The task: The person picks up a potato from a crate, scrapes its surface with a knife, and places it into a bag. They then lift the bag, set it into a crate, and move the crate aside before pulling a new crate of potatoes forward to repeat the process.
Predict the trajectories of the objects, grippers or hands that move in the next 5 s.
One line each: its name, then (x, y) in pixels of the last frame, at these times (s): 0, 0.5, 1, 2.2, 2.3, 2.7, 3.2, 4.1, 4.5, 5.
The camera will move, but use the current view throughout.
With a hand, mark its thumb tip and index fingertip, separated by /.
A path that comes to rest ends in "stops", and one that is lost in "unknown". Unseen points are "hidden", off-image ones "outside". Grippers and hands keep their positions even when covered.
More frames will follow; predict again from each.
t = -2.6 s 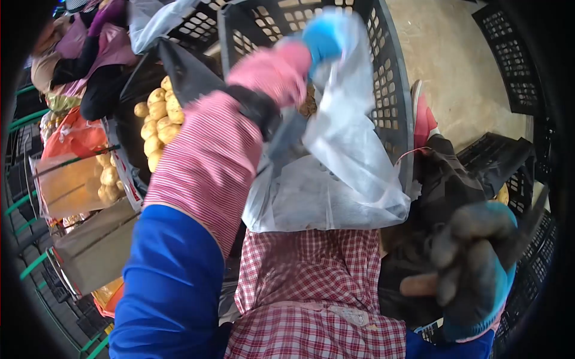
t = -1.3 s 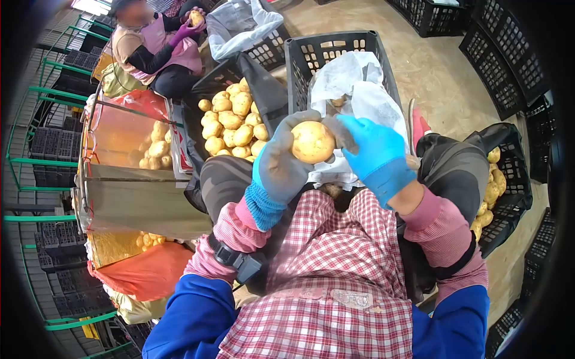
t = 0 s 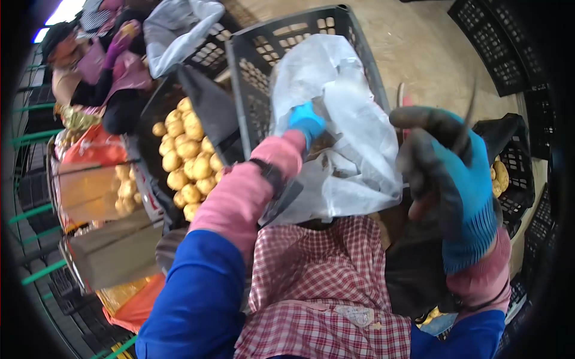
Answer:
knife with wooden handle: (460, 144) (460, 143) (397, 177) (465, 116) (430, 152) (331, 214) (319, 211) (360, 166) (438, 127) (428, 101)
round yellow potato: hidden (299, 107) (72, 306) hidden hidden hidden hidden hidden hidden hidden
yellow potato with brown patches: hidden hidden hidden (297, 77) (305, 90) (265, 247) (275, 220) (44, 260) hidden hidden
white plastic liner bag with dirt inside: (337, 135) (337, 135) (337, 135) (337, 135) (337, 135) (337, 135) (337, 135) (337, 135) (337, 135) (323, 141)
left hand: (320, 118)/(314, 112) (291, 98)/(311, 90) (65, 314)/(61, 291) (308, 83)/(302, 75) (312, 96)/(308, 80) (230, 263)/(268, 198) (243, 224)/(277, 181) (39, 265)/(34, 245) (142, 199)/(148, 179) (280, 221)/(284, 209)
right hand: (422, 125)/(399, 119) (421, 134)/(394, 125) (376, 153)/(371, 143) (425, 108)/(402, 109) (422, 126)/(399, 115) (325, 217)/(315, 183) (324, 203)/(306, 172) (352, 164)/(344, 130) (407, 90)/(391, 71) (396, 95)/(387, 77)

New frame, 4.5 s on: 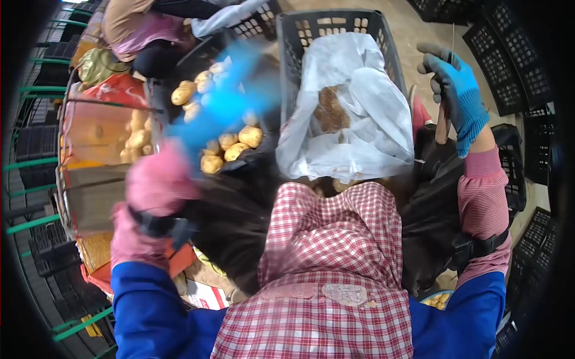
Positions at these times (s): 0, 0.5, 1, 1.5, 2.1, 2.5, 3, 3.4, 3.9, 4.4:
knife with wooden handle: (447, 85) (440, 71) (424, 159) (475, 127) (337, 264) (373, 250) hidden (380, 200) (183, 328) (128, 242)
white plastic liner bag with dirt inside: (346, 112) (352, 108) (343, 83) (280, 88) (229, 130) (306, 125) hidden (363, 30) (141, 240) (108, 316)
left hand: (225, 75)/(232, 66) (309, 167)/(315, 156) (331, 29)/(327, 15) unknown
right hand: (428, 57)/(418, 49) (421, 61)/(414, 54) (405, 126)/(400, 97) (454, 127)/(428, 56) (258, 235)/(239, 207) (309, 210)/(300, 170) unknown

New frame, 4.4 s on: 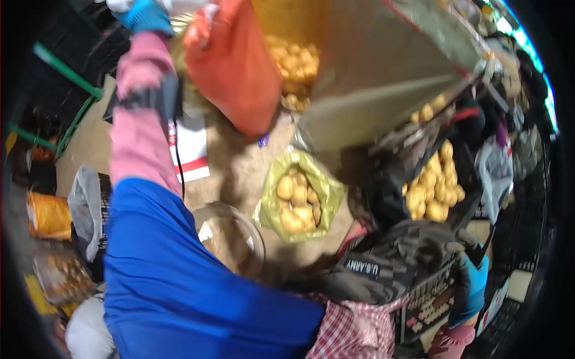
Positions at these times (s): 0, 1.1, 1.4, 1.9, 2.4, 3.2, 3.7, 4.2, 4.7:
knife with wooden handle: (481, 256) (443, 338) outside (459, 353) (465, 343) hidden hidden hidden hidden
black perforated plastic crate: (427, 305) (427, 305) (439, 292) (459, 277) (480, 277) hidden hidden hidden hidden
left hand: (194, 8)/outside (368, 140)/(373, 119) (402, 319)/(410, 314) (438, 301)/(439, 300) (501, 289)/(503, 285) unknown
right hand: (461, 255)/(463, 235) (457, 322)/(456, 316) (448, 352)/(449, 345) (472, 344)/(474, 335) (472, 333)/(471, 327) (472, 352)/(467, 352) unknown

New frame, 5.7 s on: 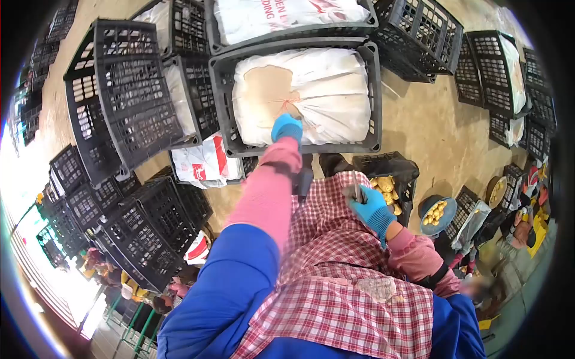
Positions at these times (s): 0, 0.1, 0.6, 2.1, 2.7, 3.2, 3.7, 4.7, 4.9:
knife with wooden handle: (358, 194) (365, 193) (312, 122) hidden hidden hidden hidden hidden hidden
black plastic crate full of potatoes: (296, 99) (296, 99) (296, 99) (296, 99) (305, 100) (304, 100) (304, 101) (316, 113) (328, 141)
white plastic liner bag with red string: (304, 99) (305, 97) (317, 92) (299, 96) (299, 96) (298, 94) (301, 92) (320, 112) (335, 146)
beige and white paper sheet: (268, 92) (268, 92) (268, 92) (268, 92) (268, 92) (283, 107) (287, 105) (304, 123) (319, 159)
left hand: (300, 117)/(292, 122) (296, 124)/(290, 127) (312, 210)/(314, 204) (176, 164)/(168, 157) (247, 121)/(223, 114) (244, 116)/(220, 111) (264, 128)/(240, 113) (244, 137)/(239, 131) (262, 188)/(259, 182)
right hand: (349, 199)/(348, 193) (356, 200)/(354, 192) (308, 129)/(306, 111) (467, 163)/(468, 154) (383, 152)/(386, 142) (366, 113)/(368, 105) (364, 108)/(366, 102) (384, 121)/(385, 114) (396, 132)/(396, 124)

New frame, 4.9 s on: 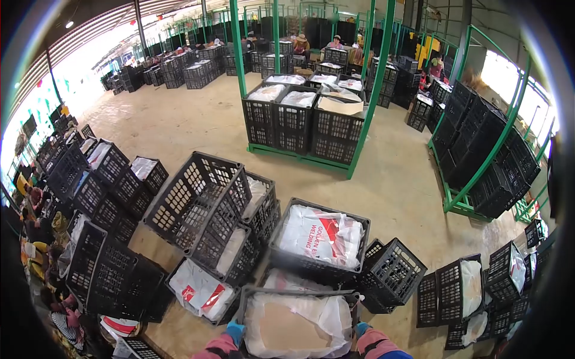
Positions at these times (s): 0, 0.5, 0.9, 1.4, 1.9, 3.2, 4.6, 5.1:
knife with wooden handle: hidden (325, 334) (230, 343) (204, 358) outside outside outside outside
black plastic crate full of potatoes: (298, 325) (261, 354) outside outside outside outside stops
white plastic liner bag with red string: (304, 325) (268, 349) outside outside outside outside outside outside
beige and white paper sheet: (289, 329) (254, 357) outside outside outside outside stops
left hand: (245, 326)/(244, 323) outside outside outside outside outside outside outside
right hand: (344, 330)/(346, 326) (327, 340)/(324, 334) (232, 346)/(229, 343) outside outside outside outside outside

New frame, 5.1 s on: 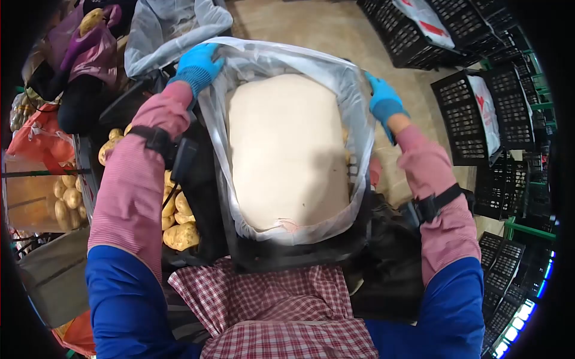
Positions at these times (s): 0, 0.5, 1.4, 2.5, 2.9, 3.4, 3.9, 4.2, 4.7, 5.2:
knife with wooden handle: (355, 148) (403, 135) hidden hidden hidden hidden (404, 292) (396, 292) (309, 341) (288, 334)
white plastic liner bag with red string: (289, 144) (294, 179) (303, 210) (288, 167) stops
beige and white paper sheet: (287, 151) (287, 151) (287, 151) (117, 344) (171, 354) (159, 354) hidden hidden hidden hidden
large oval yellow potato: hidden hidden hidden hidden hidden hidden (279, 239) (288, 214) (281, 354) (259, 328)
left hand: (221, 56)/(219, 45) (272, 197)/(273, 172) (247, 298)/(246, 294) outside outside/(191, 356) (156, 332)/(160, 326) (270, 248)/(275, 222) (289, 229)/(291, 193) outside/(261, 330) (285, 337)/(250, 306)
right hand: (372, 94)/(364, 73) (397, 142)/(387, 125) (377, 273)/(371, 262) (370, 215)/(368, 214) (359, 242)/(361, 229) (347, 264)/(341, 254) (382, 300)/(371, 277) (404, 286)/(380, 254) (318, 356)/(309, 322) (293, 338)/(292, 325)

